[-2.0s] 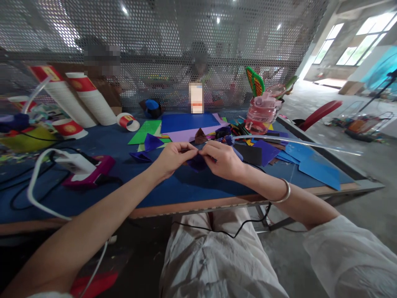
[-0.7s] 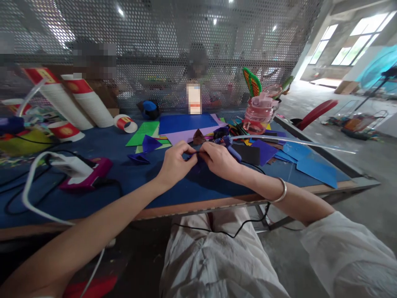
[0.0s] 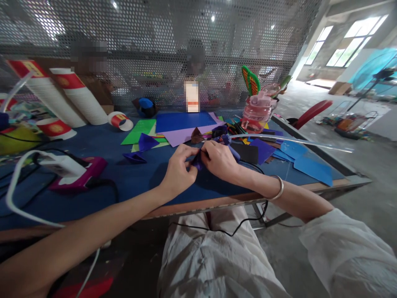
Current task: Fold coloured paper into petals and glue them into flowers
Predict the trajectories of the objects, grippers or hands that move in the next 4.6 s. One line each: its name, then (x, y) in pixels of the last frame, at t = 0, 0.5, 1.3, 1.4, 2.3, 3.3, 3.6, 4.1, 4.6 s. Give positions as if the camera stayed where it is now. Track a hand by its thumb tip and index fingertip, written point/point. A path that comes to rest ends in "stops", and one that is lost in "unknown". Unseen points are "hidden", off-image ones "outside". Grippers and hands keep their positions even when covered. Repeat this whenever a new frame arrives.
purple folded paper petal: (195, 160) (190, 151) (188, 148) (188, 149) (188, 151) stops
blue hot glue gun: (223, 140) (223, 140) (223, 140) (223, 140) hidden (218, 143) (221, 141) (215, 151) (215, 151)
left hand: (193, 167)/(202, 157) (194, 153)/(198, 144) (192, 148)/(192, 147) (192, 149)/(194, 149) (191, 149)/(191, 149) (191, 148)/(189, 147) (189, 150)/(188, 150) (186, 150)/(184, 155) (187, 152)/(186, 155)
right hand: (204, 152)/(202, 154) (200, 145)/(198, 149) (199, 149)/(196, 145) (198, 150)/(196, 148) (204, 141)/(200, 148) (216, 152)/(226, 152) (215, 147)/(217, 146) (210, 157)/(215, 156) (209, 157)/(215, 156)

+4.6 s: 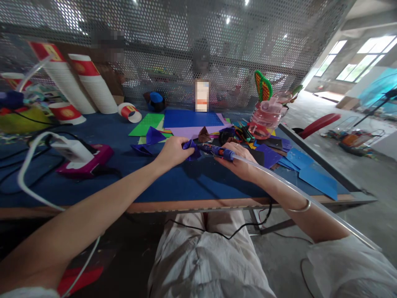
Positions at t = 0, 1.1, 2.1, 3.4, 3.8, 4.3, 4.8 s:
purple folded paper petal: (192, 149) (191, 148) (188, 145) (195, 152) (196, 156) stops
blue hot glue gun: (221, 152) (221, 153) (229, 147) (230, 143) stops
left hand: (194, 150)/(192, 153) (192, 148)/(188, 152) (192, 145)/(191, 145) (203, 154)/(202, 151) (204, 158)/(204, 157) (202, 158)/(203, 158) (198, 160)/(204, 159)
right hand: (215, 157)/(221, 157) (215, 158)/(221, 158) (227, 156)/(232, 155) (199, 152)/(205, 155) (200, 158)/(208, 161) (199, 159)/(205, 163) (206, 158)/(206, 162)

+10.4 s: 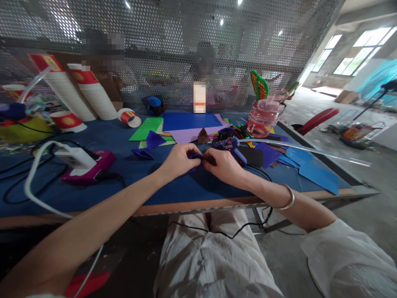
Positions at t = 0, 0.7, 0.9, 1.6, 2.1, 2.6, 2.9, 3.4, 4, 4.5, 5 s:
left hand: (199, 161)/(201, 158) (200, 156)/(204, 149) (200, 153)/(203, 146) (199, 151)/(205, 144) (197, 155)/(204, 152) (199, 150)/(199, 146) (201, 153)/(198, 151) (201, 157)/(201, 155) (202, 155)/(201, 153) (197, 150)/(197, 148) (200, 147)/(197, 149)
right hand: (205, 163)/(205, 163) (205, 156)/(207, 162) (206, 152)/(207, 161) (201, 160)/(207, 165) (206, 154)/(205, 158) (204, 153)/(203, 155) (205, 159)/(203, 154) (205, 157)/(204, 159) (208, 151)/(206, 157) (248, 159)/(248, 170) (232, 155)/(232, 150)

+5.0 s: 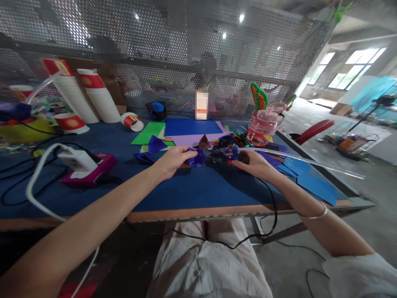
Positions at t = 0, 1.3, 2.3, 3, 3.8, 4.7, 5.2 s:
blue hot glue gun: (226, 154) (226, 159) (224, 162) (226, 161) (237, 154) stops
left hand: (201, 154)/(198, 155) (193, 157)/(195, 160) (194, 159)/(198, 162) (191, 156)/(193, 161) (192, 154)/(196, 154) (199, 155)/(197, 156) (205, 160)/(204, 151)
right hand: (232, 162)/(232, 157) (219, 165)/(221, 164) (218, 168)/(221, 166) (219, 168)/(223, 165) (231, 164)/(233, 163) (211, 164)/(212, 155) (207, 157)/(204, 151)

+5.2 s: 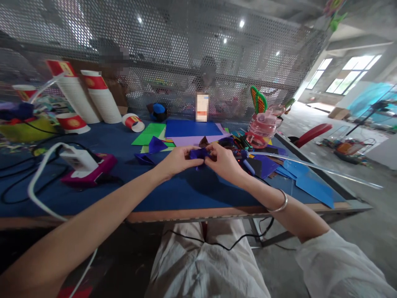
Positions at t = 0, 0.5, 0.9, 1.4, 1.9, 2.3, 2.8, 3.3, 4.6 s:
purple folded paper petal: (198, 155) (200, 158) (198, 159) (200, 162) (200, 161) (200, 164) (199, 164) (198, 164) (198, 161)
left hand: (206, 162)/(205, 153) (202, 155)/(202, 153) (202, 155)/(202, 153) (199, 157)/(205, 157) (197, 155)/(203, 156) (202, 160)/(204, 158) (199, 162)/(201, 162) (198, 163)/(200, 162) (199, 164)/(203, 157)
right hand: (207, 158)/(205, 152) (208, 158)/(203, 151) (206, 155)/(201, 156) (204, 160)/(206, 161) (205, 155)/(204, 158) (208, 159)/(207, 162) (207, 162)/(205, 164) (206, 163)/(205, 164) (209, 159)/(207, 160)

